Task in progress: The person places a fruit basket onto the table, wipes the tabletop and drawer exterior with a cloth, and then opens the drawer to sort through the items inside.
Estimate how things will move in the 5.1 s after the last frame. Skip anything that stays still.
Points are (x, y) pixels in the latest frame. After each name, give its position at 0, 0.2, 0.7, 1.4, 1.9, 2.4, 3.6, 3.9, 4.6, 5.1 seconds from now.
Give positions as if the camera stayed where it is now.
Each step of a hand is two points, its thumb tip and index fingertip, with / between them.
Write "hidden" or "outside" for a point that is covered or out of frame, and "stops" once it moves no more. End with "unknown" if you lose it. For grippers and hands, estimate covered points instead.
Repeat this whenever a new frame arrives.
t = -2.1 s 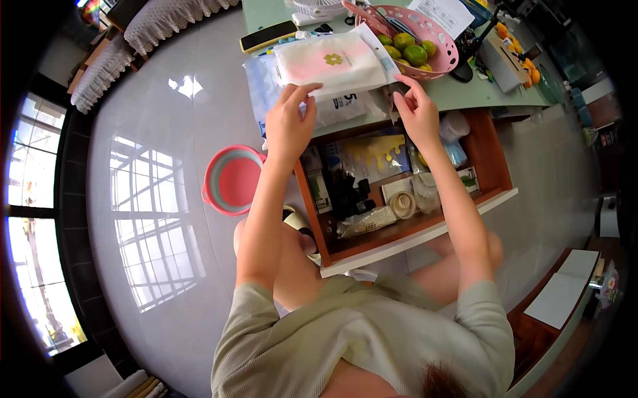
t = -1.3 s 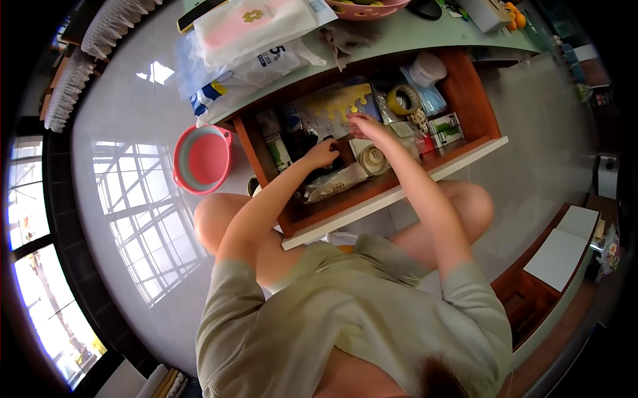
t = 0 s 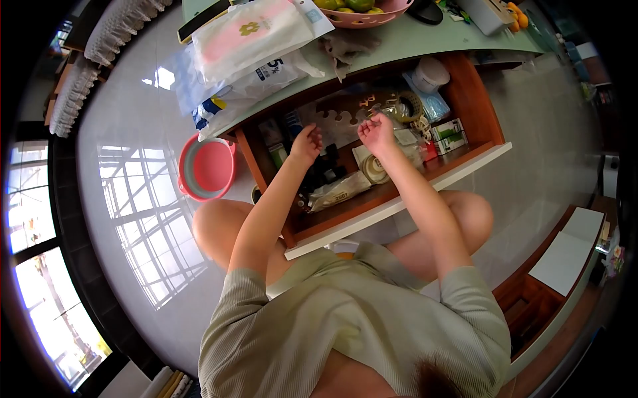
gold birthday crown in clear wrapper: (344, 111) (356, 113) (340, 137) (281, 146) (235, 25) (240, 29) stops
blue and white pack of gloves: hidden hidden hidden hidden (337, 117) (337, 117) (337, 117) (338, 116) (341, 114) (369, 116)
left hand: (311, 125)/(314, 125) (320, 134)/(322, 128) (288, 158)/(302, 152) (209, 206)/(210, 179) (161, 74)/(158, 57) (172, 76)/(153, 64) (328, 155)/(332, 137) (326, 152)/(328, 134) (332, 164)/(329, 141) (331, 143)/(315, 124)
right hand: (372, 116)/(374, 120) (384, 119)/(376, 115) (382, 154)/(376, 144) (374, 174)/(371, 146) (319, 25)/(321, 11) (340, 33)/(343, 13) (360, 128)/(361, 132) (367, 124)/(367, 128) (361, 121)/(365, 121) (381, 127)/(376, 121)

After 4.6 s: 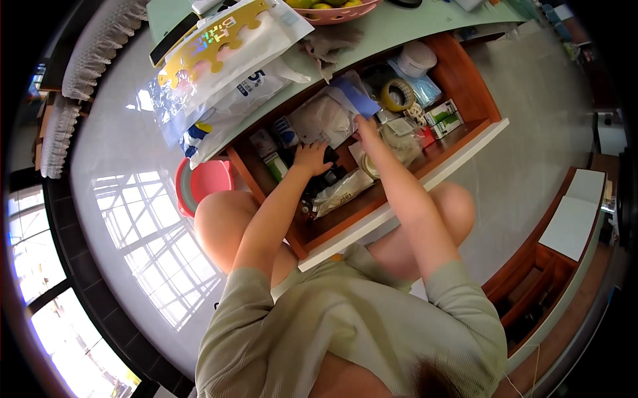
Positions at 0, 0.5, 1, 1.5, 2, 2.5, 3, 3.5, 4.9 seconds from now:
blue and white pack of gloves: (331, 112) (360, 112) (367, 148) (269, 118) (210, 53) (217, 54) stops
small clear plastic bag with white item: (400, 130) (400, 130) (400, 130) (400, 130) (400, 130) (400, 130) (400, 130) (398, 131) (379, 125)
left hand: (330, 165)/(324, 142) (326, 145)/(307, 127) (334, 180)/(324, 167) (219, 175)/(201, 150) (153, 98)/(126, 90) (156, 110)/(133, 94) (275, 167)/(287, 142) (343, 173)/(352, 163) (391, 157)/(377, 134)
right hand: (353, 117)/(357, 116) (375, 122)/(369, 116) (398, 177)/(384, 160) (359, 125)/(356, 128) (262, 51)/(271, 50) (295, 40)/(313, 41) (366, 108)/(355, 109) (410, 138)/(407, 128) (400, 138)/(402, 131)

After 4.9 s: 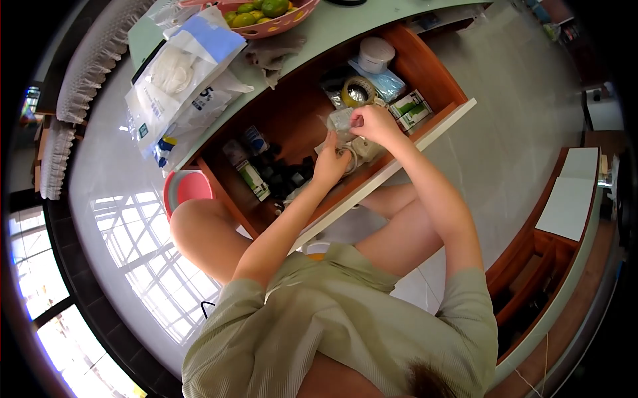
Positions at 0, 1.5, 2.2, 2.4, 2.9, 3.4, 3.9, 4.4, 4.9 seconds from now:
small clear plastic bag with white item: (342, 123) (133, 77) (149, 90) stops
left hand: (347, 150)/(333, 131) (132, 131)/(109, 113) (140, 132)/(118, 123) (146, 141)/(124, 126) (249, 158)/(250, 139) (339, 158)/(345, 147) (358, 153)/(363, 148) (363, 154)/(363, 144) (361, 162)/(361, 145)
right hand: (354, 131)/(355, 124) (136, 92)/(125, 82) (154, 108)/(131, 89) (178, 99)/(155, 84) (321, 101)/(312, 95) (367, 129)/(368, 128) (375, 136)/(379, 136) (376, 142)/(381, 138) (375, 143)/(377, 134)

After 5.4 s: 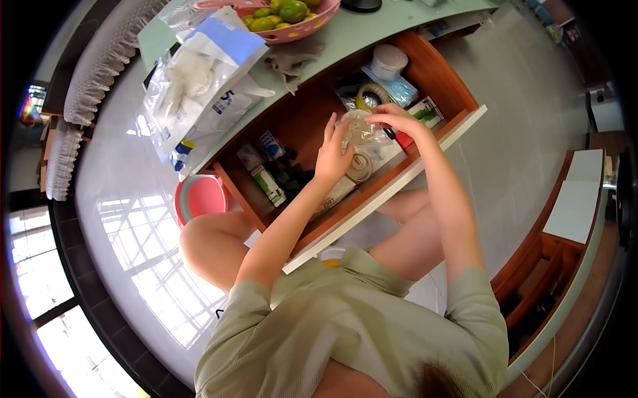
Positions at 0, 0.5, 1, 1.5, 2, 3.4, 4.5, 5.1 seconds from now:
clear plastic bag with beige contents: (363, 131) (314, 113) (203, 33) (202, 40) (204, 52) stops
large clear tape roll: (358, 166) (358, 166) (358, 166) (358, 166) (358, 166) (356, 167) (354, 94) (358, 39)
left hand: (351, 145)/(348, 121) (291, 130)/(286, 104) (203, 87)/(164, 54) (218, 80)/(189, 56) (232, 99)/(216, 63) (348, 181)/(341, 156) (359, 118)/(334, 79) (359, 60)/(337, 30)
right hand: (366, 119)/(371, 124) (324, 88)/(327, 97) (208, 10)/(218, 11) (218, 19)/(226, 18) (282, 7)/(270, 11) (362, 172)/(369, 154) (369, 116)/(365, 76) (363, 58)/(374, 28)

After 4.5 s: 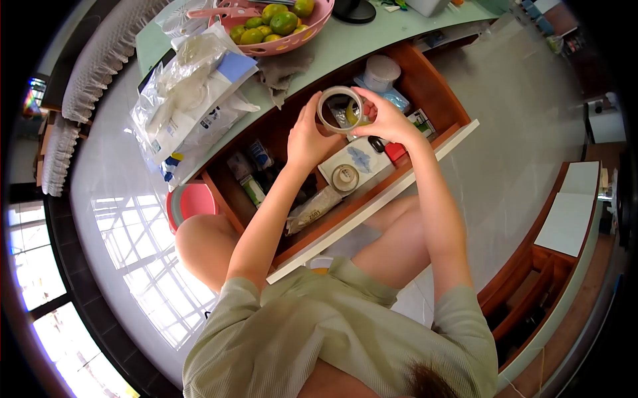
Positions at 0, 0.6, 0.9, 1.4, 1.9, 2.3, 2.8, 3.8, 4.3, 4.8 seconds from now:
large clear tape roll: (340, 109) (347, 53) (342, 50) (339, 40) stops
thin clear tape roll: (345, 178) (345, 178) (345, 178) (345, 178) (345, 178) (345, 178) (342, 178) (326, 164) (323, 110) (346, 46)
left hand: (343, 135)/(320, 95) (347, 75)/(326, 43) (340, 64)/(322, 38) (344, 82)/(341, 59) (337, 141)/(336, 128) (331, 181)/(324, 170) (338, 183)/(330, 183) (332, 184)/(308, 161) (331, 133)/(298, 108) (353, 66)/(321, 43)
right hand: (354, 133)/(352, 91) (350, 73)/(364, 41) (352, 63)/(365, 47) (360, 61)/(355, 52) (355, 132)/(356, 123) (351, 166)/(357, 160) (349, 178)/(350, 177) (341, 176)/(326, 154) (343, 129)/(337, 90) (368, 57)/(367, 36)

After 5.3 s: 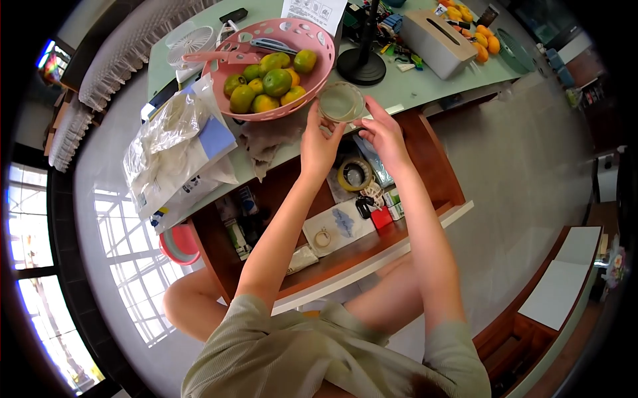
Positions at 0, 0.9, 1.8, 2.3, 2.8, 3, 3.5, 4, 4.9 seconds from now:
small tape roll: (322, 239) (322, 239) (322, 239) (319, 231) (308, 202) (311, 173) (341, 104) (335, 105) (335, 105)
left hand: (344, 127)/(319, 100) (312, 203)/(316, 194) (321, 244)/(316, 248) (317, 242)/(310, 232) (306, 220)/(296, 203) (306, 196)/(296, 174) (340, 131)/(324, 99) (332, 133)/(317, 101) (358, 205)/(360, 199)
right hand: (366, 118)/(365, 98) (352, 176)/(346, 167) (325, 251)/(325, 232) (327, 244)/(317, 224) (315, 216)/(311, 198) (319, 192)/(317, 168) (347, 125)/(352, 97) (353, 119)/(353, 99) (369, 193)/(369, 189)

